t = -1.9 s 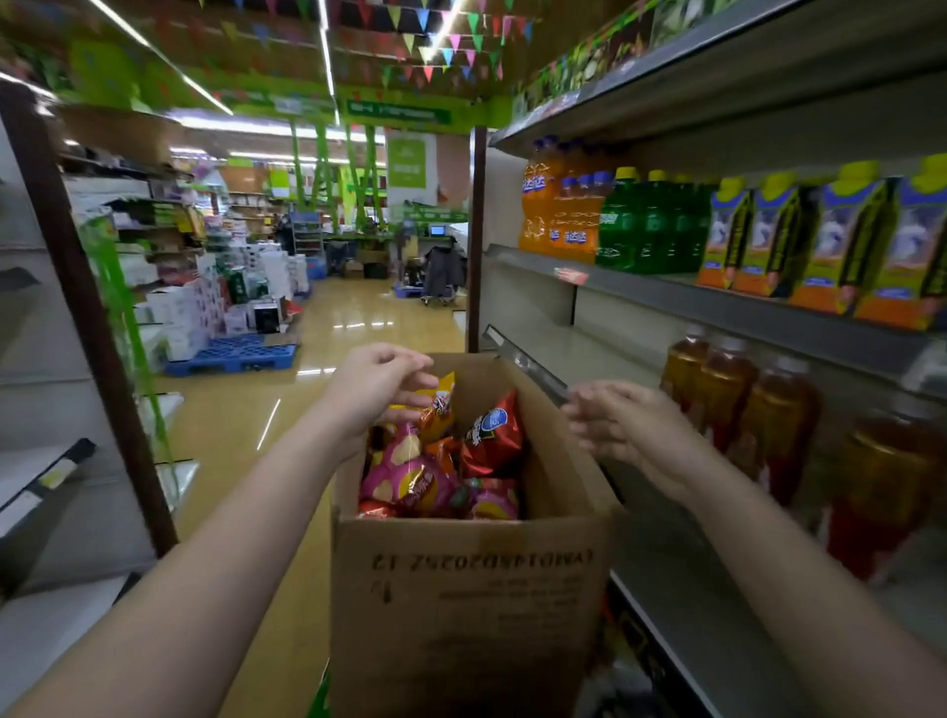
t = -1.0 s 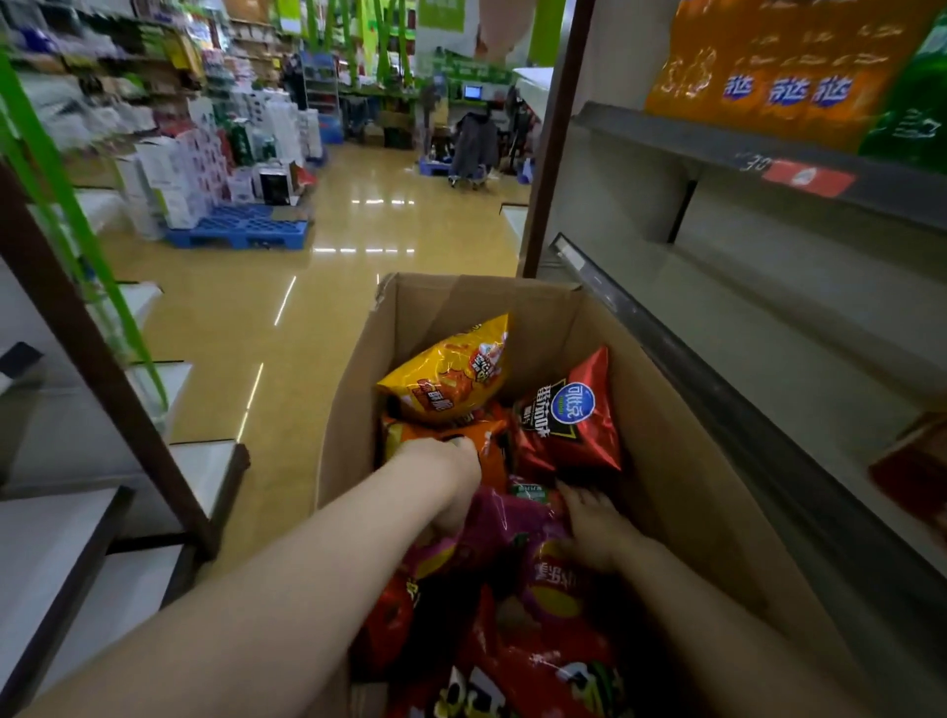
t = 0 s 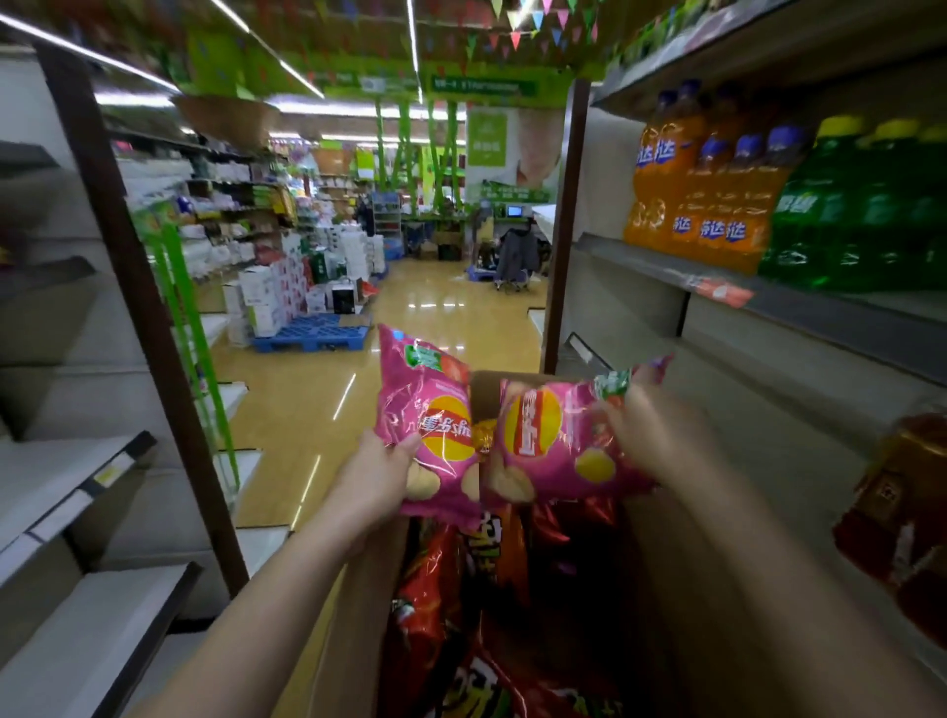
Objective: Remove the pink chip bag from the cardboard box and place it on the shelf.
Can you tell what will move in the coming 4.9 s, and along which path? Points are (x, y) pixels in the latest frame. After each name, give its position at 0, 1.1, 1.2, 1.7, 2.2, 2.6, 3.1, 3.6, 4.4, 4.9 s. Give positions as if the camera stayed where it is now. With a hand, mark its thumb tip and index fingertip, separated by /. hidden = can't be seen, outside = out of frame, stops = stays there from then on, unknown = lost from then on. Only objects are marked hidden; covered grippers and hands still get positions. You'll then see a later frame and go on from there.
pink Lay's chip bag: (570, 438) outside hidden hidden hidden hidden hidden hidden hidden hidden
left hand: (419, 429)/(406, 431) outside unknown
right hand: (591, 395)/(637, 368) outside outside unknown

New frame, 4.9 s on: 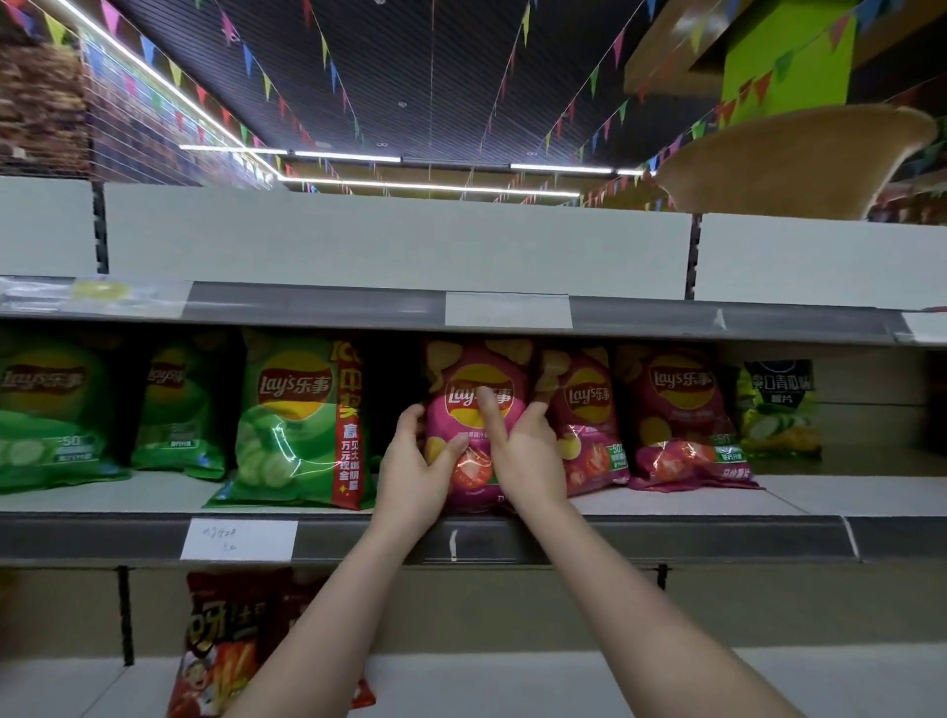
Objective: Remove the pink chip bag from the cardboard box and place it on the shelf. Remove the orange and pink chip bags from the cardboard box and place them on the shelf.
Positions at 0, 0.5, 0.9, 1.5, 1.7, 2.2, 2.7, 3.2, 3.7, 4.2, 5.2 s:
left hand: (465, 433)/(427, 401) (453, 457)/(411, 435) (833, 556)/(864, 563) unknown
right hand: (479, 389)/(513, 416) (502, 451)/(553, 421) (872, 576)/(895, 541) unknown

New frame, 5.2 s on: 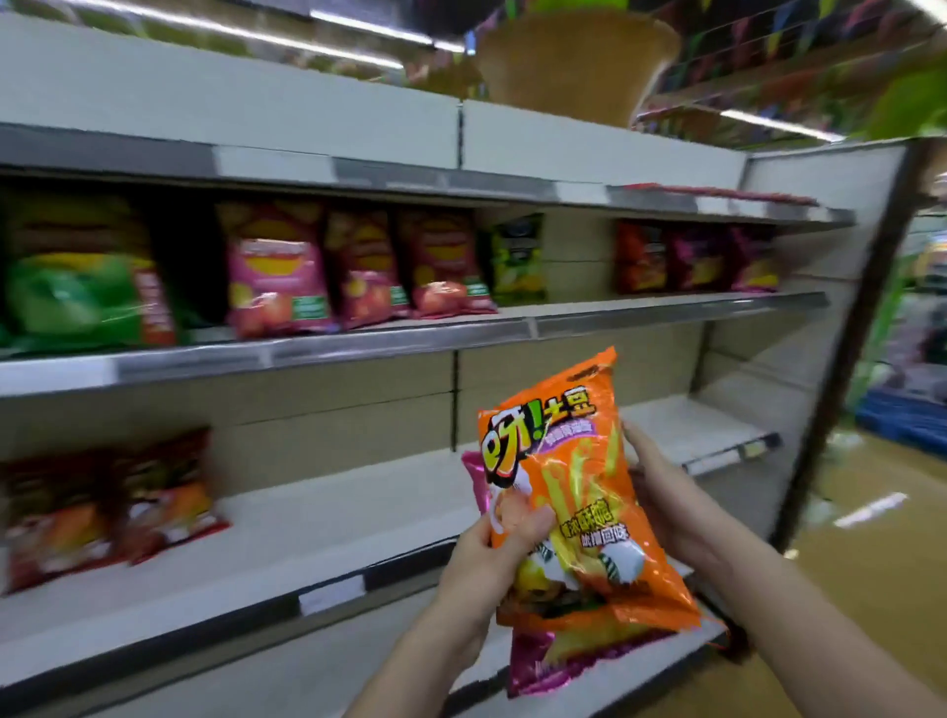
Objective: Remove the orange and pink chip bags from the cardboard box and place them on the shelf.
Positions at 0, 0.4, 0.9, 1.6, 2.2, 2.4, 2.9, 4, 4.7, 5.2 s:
orange chip bag: (580, 496) (231, 570) outside (59, 667) (293, 545) (360, 495) (440, 428) (422, 422) hidden hidden
magenta Copico chip bag: (555, 651) outside outside outside (205, 637) (276, 578) (376, 470) (477, 420) (681, 363) (784, 285)
left hand: (570, 516)/(552, 511) (201, 592)/(219, 587) outside outside (214, 597)/(213, 568) (268, 550)/(268, 527) (364, 456)/(360, 440) (481, 436)/(473, 423) (700, 395)/(671, 371) (791, 274)/(767, 283)
right hand: (604, 420)/(588, 466) (315, 489)/(283, 537) outside (87, 632)/(69, 660) (302, 532)/(309, 541) (371, 482)/(370, 498) (441, 439)/(446, 435) (493, 429)/(505, 431) (695, 393)/(699, 382) (799, 267)/(783, 291)

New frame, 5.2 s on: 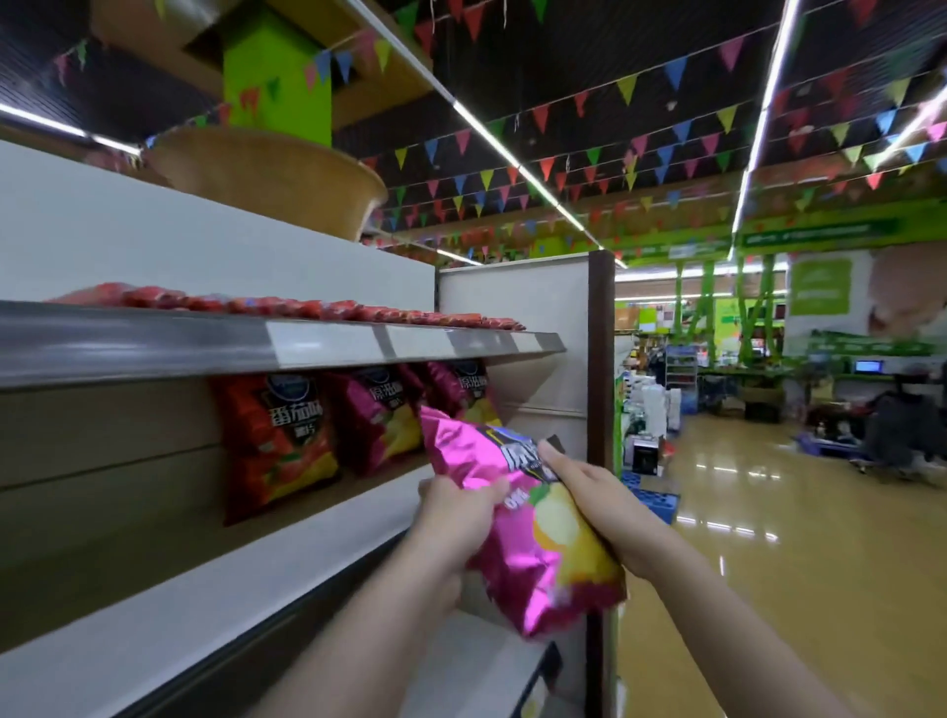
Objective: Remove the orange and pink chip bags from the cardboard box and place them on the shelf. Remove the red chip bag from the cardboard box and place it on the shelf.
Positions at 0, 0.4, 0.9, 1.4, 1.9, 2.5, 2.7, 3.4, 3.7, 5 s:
magenta Copico chip bag: (521, 518) (450, 427) (418, 421) (411, 412) stops
left hand: (524, 472)/(489, 480) (436, 414)/(444, 412) (406, 408)/(379, 400) (542, 432)/(521, 449) outside unknown
right hand: (532, 447)/(518, 488) (456, 408)/(476, 394) (444, 427)/(448, 402) (521, 458)/(520, 427) outside/(920, 654) unknown

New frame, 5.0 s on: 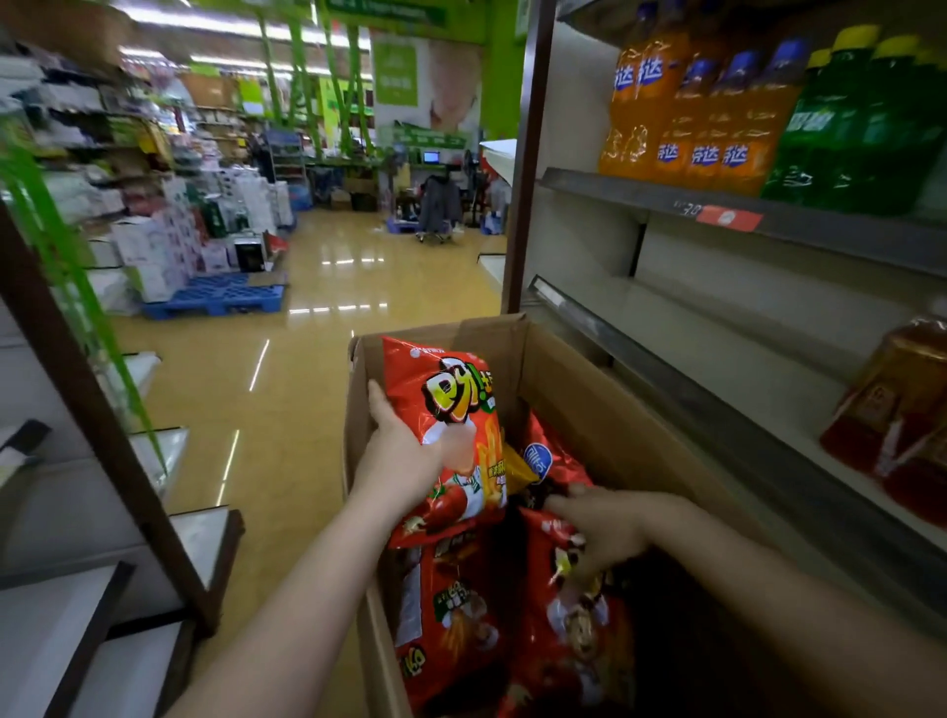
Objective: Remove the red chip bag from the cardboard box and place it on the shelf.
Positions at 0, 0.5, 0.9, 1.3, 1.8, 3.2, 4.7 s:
red tomato fries snack bag: (448, 440) (449, 477) (451, 461) (281, 447) hidden hidden hidden
red tomato fries snack bag: (574, 614) (514, 502) (521, 428) (473, 371) hidden hidden hidden
left hand: (453, 423)/(375, 376) (494, 470)/(493, 413) (486, 414)/(482, 371) (293, 346)/(273, 261) unknown
right hand: (560, 596)/(534, 500) (534, 471)/(513, 381) (574, 344)/(557, 359) (475, 288)/(458, 259) unknown

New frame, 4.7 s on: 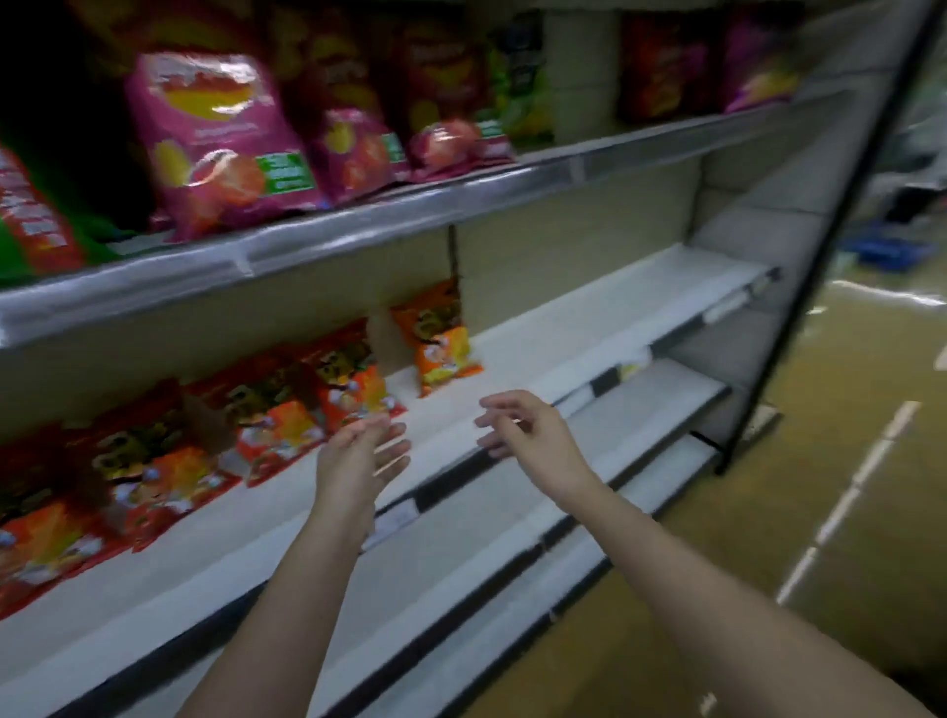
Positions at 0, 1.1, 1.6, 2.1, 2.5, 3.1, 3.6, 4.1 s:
left hand: (386, 416)/(392, 414) outside outside outside outside outside outside outside
right hand: (493, 415)/(484, 407) outside outside outside outside outside outside outside

